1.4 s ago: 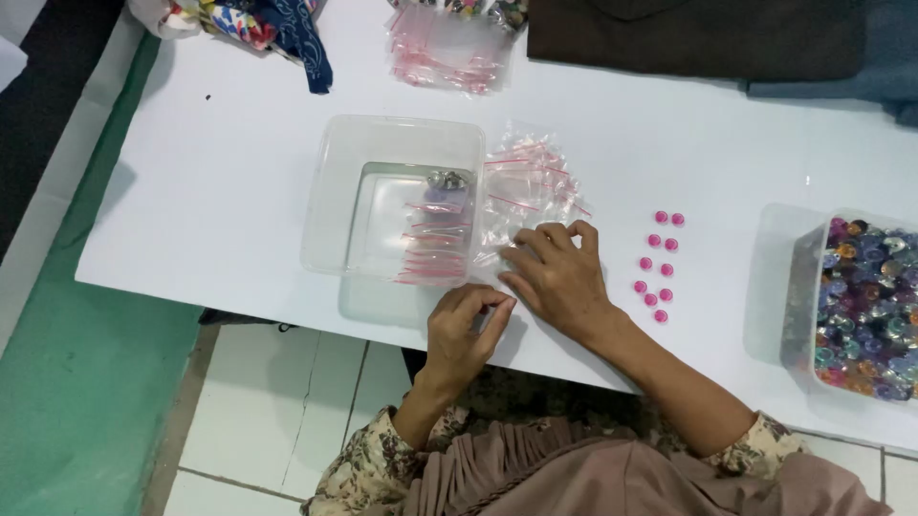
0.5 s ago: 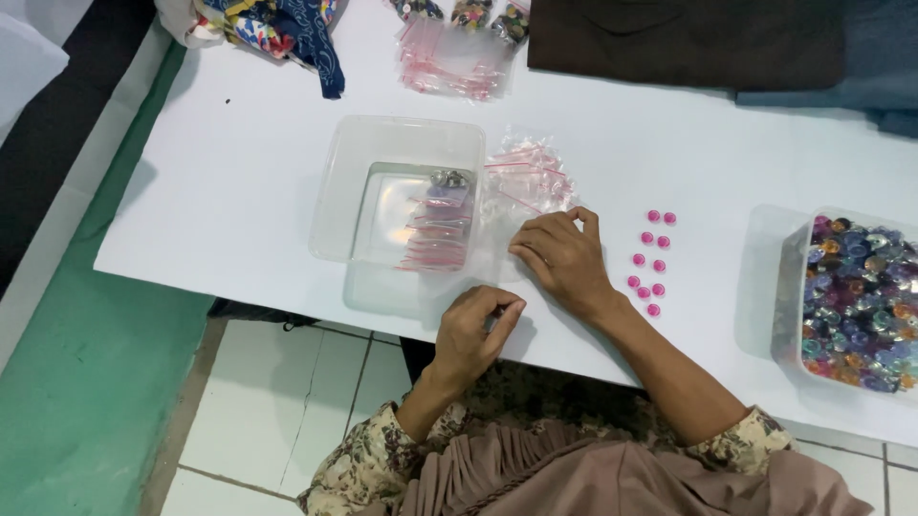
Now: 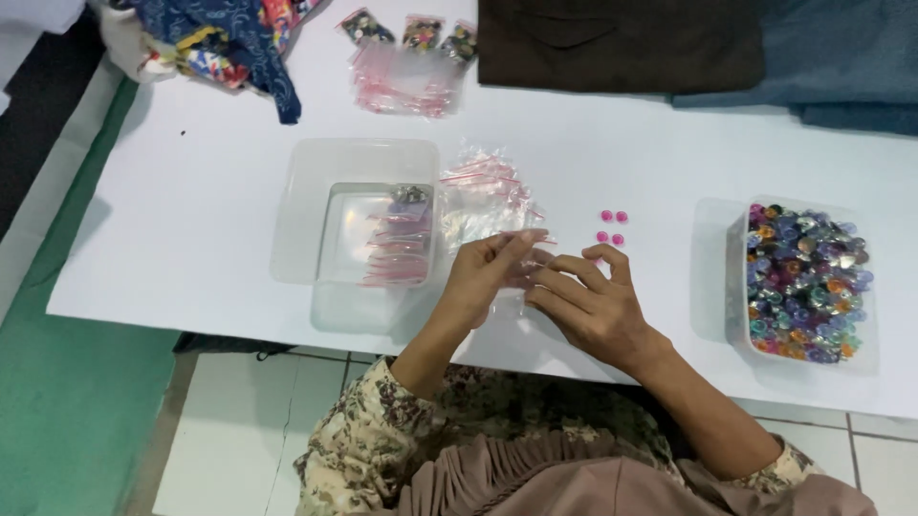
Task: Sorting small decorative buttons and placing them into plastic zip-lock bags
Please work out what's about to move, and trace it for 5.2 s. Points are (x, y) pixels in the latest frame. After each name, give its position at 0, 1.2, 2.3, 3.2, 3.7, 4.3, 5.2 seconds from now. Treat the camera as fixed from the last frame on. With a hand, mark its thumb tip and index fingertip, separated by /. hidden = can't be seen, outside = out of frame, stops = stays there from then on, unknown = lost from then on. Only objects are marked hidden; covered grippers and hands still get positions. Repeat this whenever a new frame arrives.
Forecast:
small clear zip-lock bag: (519, 272) (615, 192) (595, 173) (594, 176) (597, 185) (602, 190) (589, 173)
pink button: (605, 216) (605, 216) (605, 216) (607, 210) (633, 192) (627, 195) hidden
pink button: (621, 216) (621, 216) (621, 216) (634, 204) (643, 195) (636, 198) hidden
left hand: (533, 232)/(545, 238) (619, 189)/(616, 183) (617, 178)/(614, 158) (615, 182)/(612, 161) (614, 191)/(618, 170) (617, 198)/(625, 177) (607, 179)/(610, 158)
right hand: (527, 295)/(532, 297) (605, 204)/(618, 197) (648, 187)/(645, 176) (613, 213)/(610, 202) (635, 189)/(637, 174) (629, 192)/(631, 173) (604, 224)/(606, 212)

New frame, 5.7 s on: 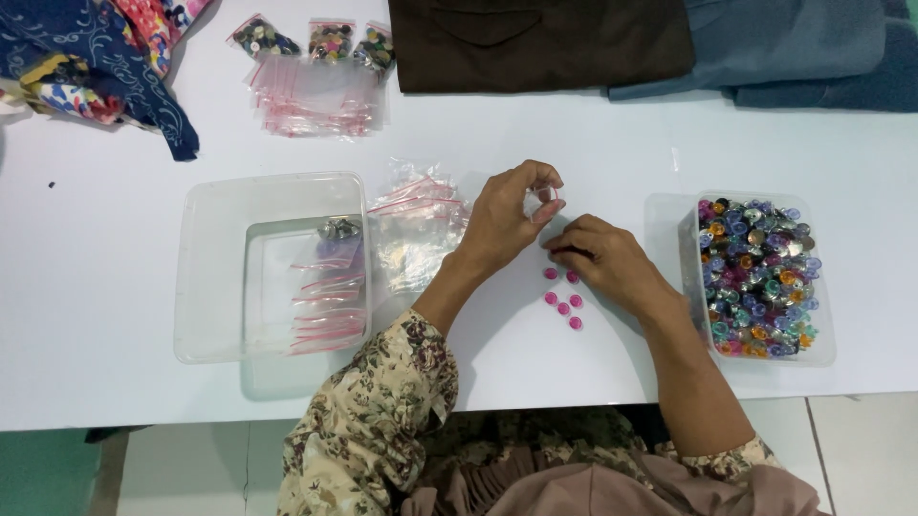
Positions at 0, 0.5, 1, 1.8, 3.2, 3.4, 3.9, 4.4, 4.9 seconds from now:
small clear zip-lock bag: (539, 201) (551, 214) (555, 222) (548, 211) (560, 225) (559, 225) (562, 228) (554, 219) (550, 211)
pink button: (565, 236) (579, 222) (565, 222) hidden hidden hidden hidden hidden hidden
pink button: (549, 272) (549, 272) (549, 272) (549, 272) (580, 236) (573, 234) (582, 234) hidden hidden
pink button: (572, 275) (572, 275) (572, 275) (572, 275) (593, 240) (586, 236) (595, 238) hidden hidden
left hand: (558, 204)/(559, 186) (565, 217)/(569, 200) (568, 225)/(573, 204) (561, 212)/(565, 193) (568, 229)/(577, 208) (569, 229)/(579, 208) (570, 231)/(581, 209) (569, 222)/(571, 202) (563, 215)/(564, 197)
right hand: (554, 259)/(550, 254) (576, 225)/(576, 209) (573, 227)/(573, 209) (583, 231)/(581, 226) (574, 238)/(570, 226) (574, 236)/(570, 224) (575, 235)/(575, 219) (574, 255)/(565, 256) (557, 312)/(542, 302)

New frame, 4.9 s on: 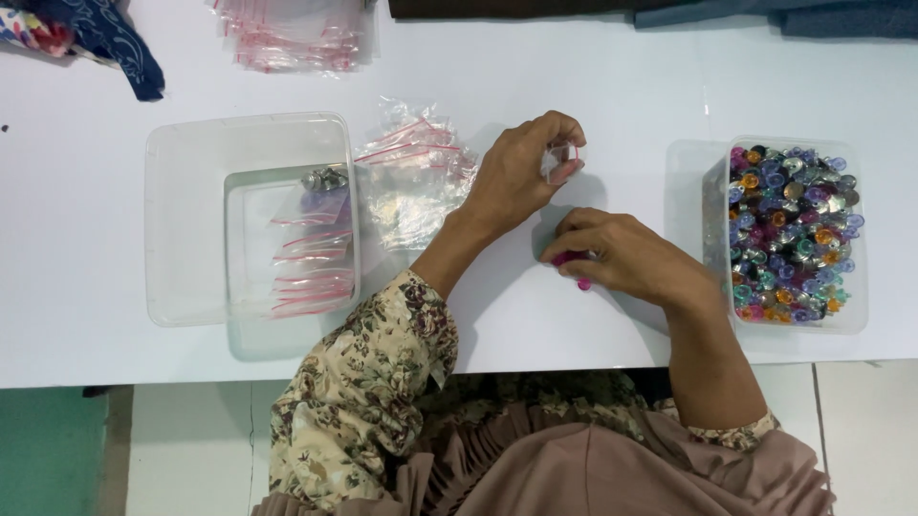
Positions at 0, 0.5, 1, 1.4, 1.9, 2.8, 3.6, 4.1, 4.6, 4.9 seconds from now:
small clear zip-lock bag: (559, 162) (562, 170) (572, 182) (572, 181) (573, 177) (568, 158) (570, 161) (571, 166) (577, 169) (566, 154)
pink button: (556, 259) (589, 204) (591, 192) (590, 191) hidden hidden hidden hidden hidden hidden
pink button: (584, 262) (584, 262) (584, 262) (584, 262) (584, 262) (579, 275) (609, 165) hidden hidden hidden
pink button: (571, 258) (603, 207) (605, 194) (606, 193) hidden hidden hidden hidden hidden hidden
pink button: (584, 284) (584, 284) (584, 284) (584, 284) (584, 284) (589, 283) (617, 168) hidden hidden hidden
left hand: (574, 166)/(576, 145) (577, 176)/(583, 152) (587, 189)/(597, 165) (587, 187)/(598, 165) (590, 184)/(598, 163) (602, 168)/(597, 145) (603, 175)/(598, 150) (599, 182)/(597, 156) (605, 183)/(605, 155) (605, 145)/(609, 125)
right hand: (563, 275)/(547, 264) (583, 211)/(578, 193) (590, 197)/(588, 179) (590, 195)/(588, 177) (604, 184)/(601, 170) (568, 282)/(566, 265) (607, 168)/(611, 152) (602, 172)/(606, 152) (618, 168)/(619, 145) (630, 154)/(637, 122)

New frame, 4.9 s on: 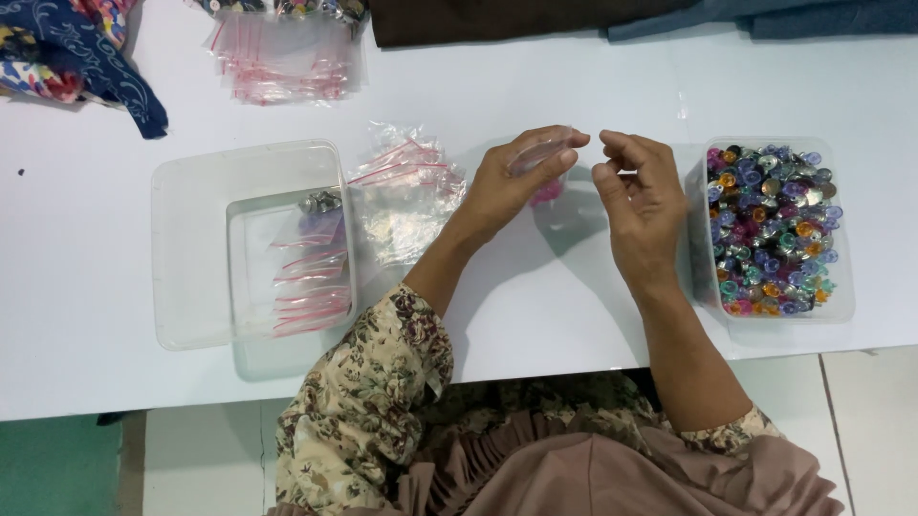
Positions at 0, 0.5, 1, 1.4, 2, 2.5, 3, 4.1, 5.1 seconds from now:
small clear zip-lock bag: (542, 166) (591, 159) (603, 141) (618, 128) (610, 146) (610, 147) (607, 152) (613, 144) (600, 142)
left hand: (576, 156)/(582, 136) (592, 195)/(593, 162) (582, 180)/(578, 139) (588, 189)/(584, 168) (587, 165)/(587, 158) (584, 163)/(581, 166) (577, 157)/(582, 150) (593, 181)/(591, 168) (591, 172)/(583, 165)
right hand: (602, 162)/(607, 133) (585, 168)/(584, 163) (581, 168)/(584, 159) (608, 157)/(604, 168) (596, 163)/(593, 162) (602, 157)/(600, 158) (593, 161)/(597, 170) (607, 154)/(596, 169) (592, 166)/(594, 157)

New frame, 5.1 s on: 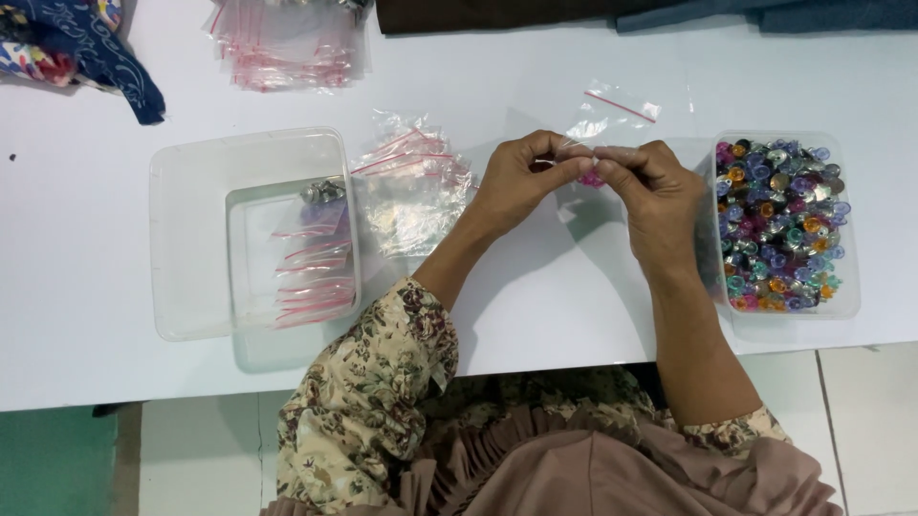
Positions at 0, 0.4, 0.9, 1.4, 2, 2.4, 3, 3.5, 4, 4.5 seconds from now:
small clear zip-lock bag: (605, 135) (610, 142) (615, 159) (617, 174) (605, 153) (604, 146) (606, 159) stops
left hand: (596, 165)/(588, 158) (599, 172)/(592, 170) (610, 190)/(598, 187) (601, 197)/(586, 195) (602, 174)/(596, 165) (603, 172)/(595, 167) (587, 154)/(588, 143) (588, 160)/(589, 151) (591, 155)/(593, 146) (590, 154)/(594, 145)
right hand: (597, 159)/(599, 151) (591, 162)/(594, 152) (597, 167)/(604, 156) (592, 170)/(597, 160) (597, 164)/(605, 149) (602, 157)/(608, 144) (608, 159)/(612, 150) (577, 176)/(584, 154) (585, 166)/(589, 151) (613, 152)/(616, 146)

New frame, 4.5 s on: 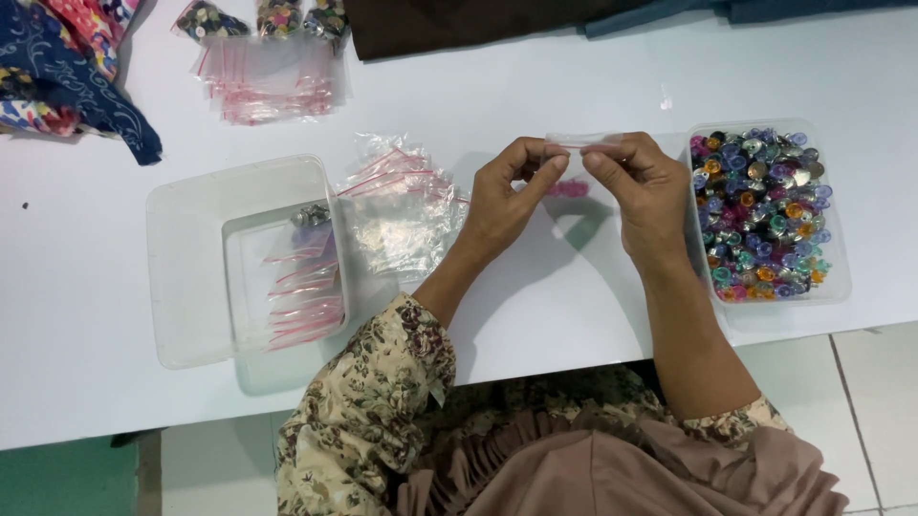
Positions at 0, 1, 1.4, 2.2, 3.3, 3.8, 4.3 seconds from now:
small clear zip-lock bag: (577, 165) (572, 175) (565, 178) (565, 175) (573, 176) (561, 182) (517, 198)
left hand: (561, 159)/(564, 150) (566, 163)/(565, 159) (561, 160)/(562, 159) (564, 167)/(560, 157) (576, 179)/(573, 163) (564, 175)/(562, 164) (478, 230)/(474, 178)
right hand: (585, 156)/(588, 149) (587, 157)/(589, 149) (553, 191)/(560, 176) (532, 201)/(539, 183) (582, 163)/(586, 155) (577, 169)/(584, 159) (551, 185)/(555, 178)

